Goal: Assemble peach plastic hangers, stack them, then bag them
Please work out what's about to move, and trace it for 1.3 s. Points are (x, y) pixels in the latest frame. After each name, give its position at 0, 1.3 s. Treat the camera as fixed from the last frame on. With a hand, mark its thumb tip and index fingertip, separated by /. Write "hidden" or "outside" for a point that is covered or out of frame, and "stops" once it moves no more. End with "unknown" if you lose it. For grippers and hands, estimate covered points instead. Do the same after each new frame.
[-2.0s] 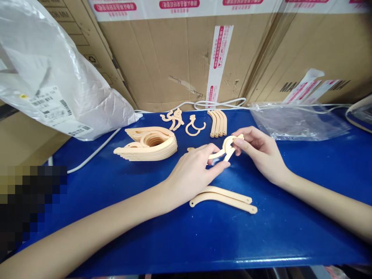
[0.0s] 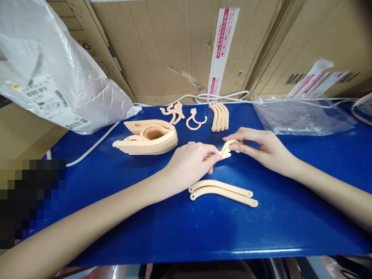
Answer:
left hand: (222, 155)/(219, 166) (215, 159)/(213, 157)

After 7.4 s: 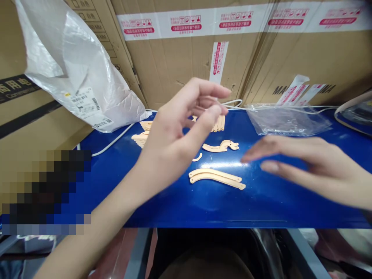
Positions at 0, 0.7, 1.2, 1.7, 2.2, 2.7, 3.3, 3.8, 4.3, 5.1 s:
peach plastic hanger hook: (198, 158) (198, 158) (194, 147) (191, 138) (188, 132) (192, 126) (212, 134) (209, 133) (215, 121) (218, 119)
long curved peach hanger arm: (217, 179) (217, 179) (217, 179) (217, 179) (217, 179) (217, 179) (217, 179) (217, 179) (217, 179) (216, 162)
long curved peach hanger arm: (215, 173) (215, 173) (215, 173) (215, 173) (215, 173) (215, 173) (215, 173) (215, 173) (215, 173) (215, 156)
left hand: (218, 110)/(231, 102) (209, 151)/(215, 133) (205, 152)/(208, 138) (205, 150)/(207, 134) (194, 155)/(195, 154) (194, 147)/(193, 154) (211, 160)/(204, 163) (208, 157)/(208, 156) (210, 175)/(205, 165) (206, 161)/(202, 161)

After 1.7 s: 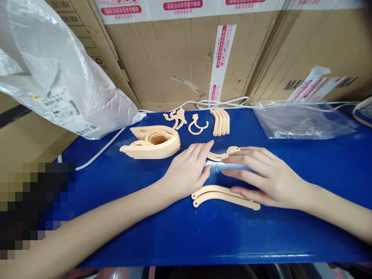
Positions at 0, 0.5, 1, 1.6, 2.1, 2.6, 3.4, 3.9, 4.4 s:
peach plastic hanger hook: (197, 167) (192, 153) (199, 150) (233, 169) (228, 164) (237, 147) (239, 140) (238, 140) (232, 149)
long curved peach hanger arm: (227, 198) (227, 198) (227, 198) (227, 198) (227, 198) (227, 198) (225, 178) (231, 188) (199, 187)
long curved peach hanger arm: (222, 190) (222, 190) (222, 190) (222, 190) (222, 190) (222, 190) (223, 170) (223, 174) (223, 174)
left hand: (210, 163)/(212, 143) (197, 170)/(199, 167) (197, 162)/(196, 170) (224, 188)/(213, 189) (217, 177)/(215, 175) (220, 201)/(212, 185) (213, 179)/(207, 177) (215, 183)/(209, 181) (206, 161)/(213, 174)
right hand: (233, 186)/(224, 171) (238, 168)/(230, 161) (237, 167)/(230, 163) (259, 162)/(230, 156) (239, 174)/(230, 175) (237, 165)/(227, 162) (239, 157)/(236, 158) (237, 157)/(236, 159) (236, 164)/(234, 165)

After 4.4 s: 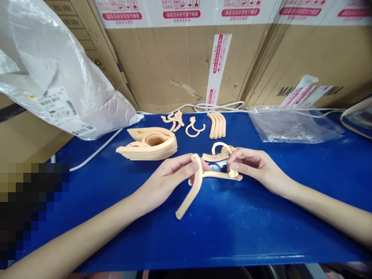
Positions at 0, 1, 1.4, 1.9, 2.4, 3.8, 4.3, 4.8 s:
peach plastic hanger hook: (224, 151) (230, 151) (235, 152) (236, 150) (236, 150) (224, 152) (216, 156) (228, 159)
long curved peach hanger arm: (194, 188) (194, 175) (192, 174) (192, 176) (191, 168) (199, 184) (201, 185) (202, 182)
left hand: (202, 162)/(208, 175) (203, 177)/(196, 178) (200, 176)/(194, 178) (200, 179)/(197, 178) (197, 173)/(196, 167) (207, 190)/(207, 183) (208, 190)/(207, 184) (208, 188)/(203, 186)
right hand: (230, 166)/(229, 167) (230, 167)/(226, 165) (233, 170)/(230, 169) (232, 168)/(231, 167) (231, 167)/(227, 165) (221, 166)/(219, 165) (216, 175)/(213, 171) (219, 173)/(215, 169)

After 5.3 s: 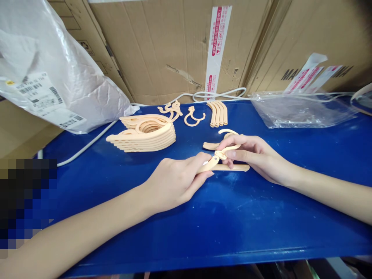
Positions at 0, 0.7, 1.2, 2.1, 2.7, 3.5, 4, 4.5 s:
long curved peach hanger arm: (203, 167) (203, 165) (204, 166) (203, 171) (203, 169) (192, 164) stops
left hand: (211, 173)/(208, 166) (210, 170)/(208, 164) (210, 171)/(208, 165) (211, 177)/(213, 169) (211, 175)/(210, 167) (211, 170)/(213, 159) (211, 169)/(213, 159) (208, 171)/(214, 163)
right hand: (224, 155)/(218, 155) (224, 158)/(218, 155) (224, 159)/(221, 157) (225, 161)/(219, 161) (224, 160)/(219, 160) (223, 158)/(222, 164) (223, 155)/(224, 161) (222, 161)/(224, 166)

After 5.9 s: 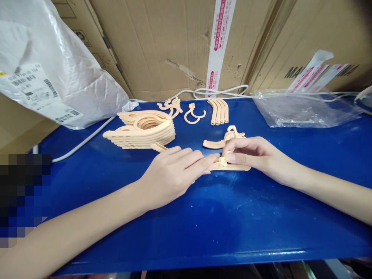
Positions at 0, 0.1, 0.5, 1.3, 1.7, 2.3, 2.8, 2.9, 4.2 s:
peach plastic hanger hook: (231, 140) (231, 140) (236, 143) (236, 149) (231, 147) (234, 144) (235, 144) (235, 143) (233, 146)
left hand: (206, 168)/(215, 158) (207, 168)/(214, 159) (209, 170)/(213, 157) (208, 172)/(225, 161) (206, 171)/(223, 169) (202, 165)/(220, 164) (201, 165)/(219, 161) (202, 166)/(218, 161) (207, 169)/(217, 156)
right hand: (224, 158)/(226, 164) (224, 158)/(225, 164) (224, 157)/(224, 163) (227, 166)/(224, 167) (225, 169)/(221, 168) (224, 162)/(224, 165) (223, 160)/(222, 163) (223, 160)/(222, 164) (223, 164)/(217, 162)

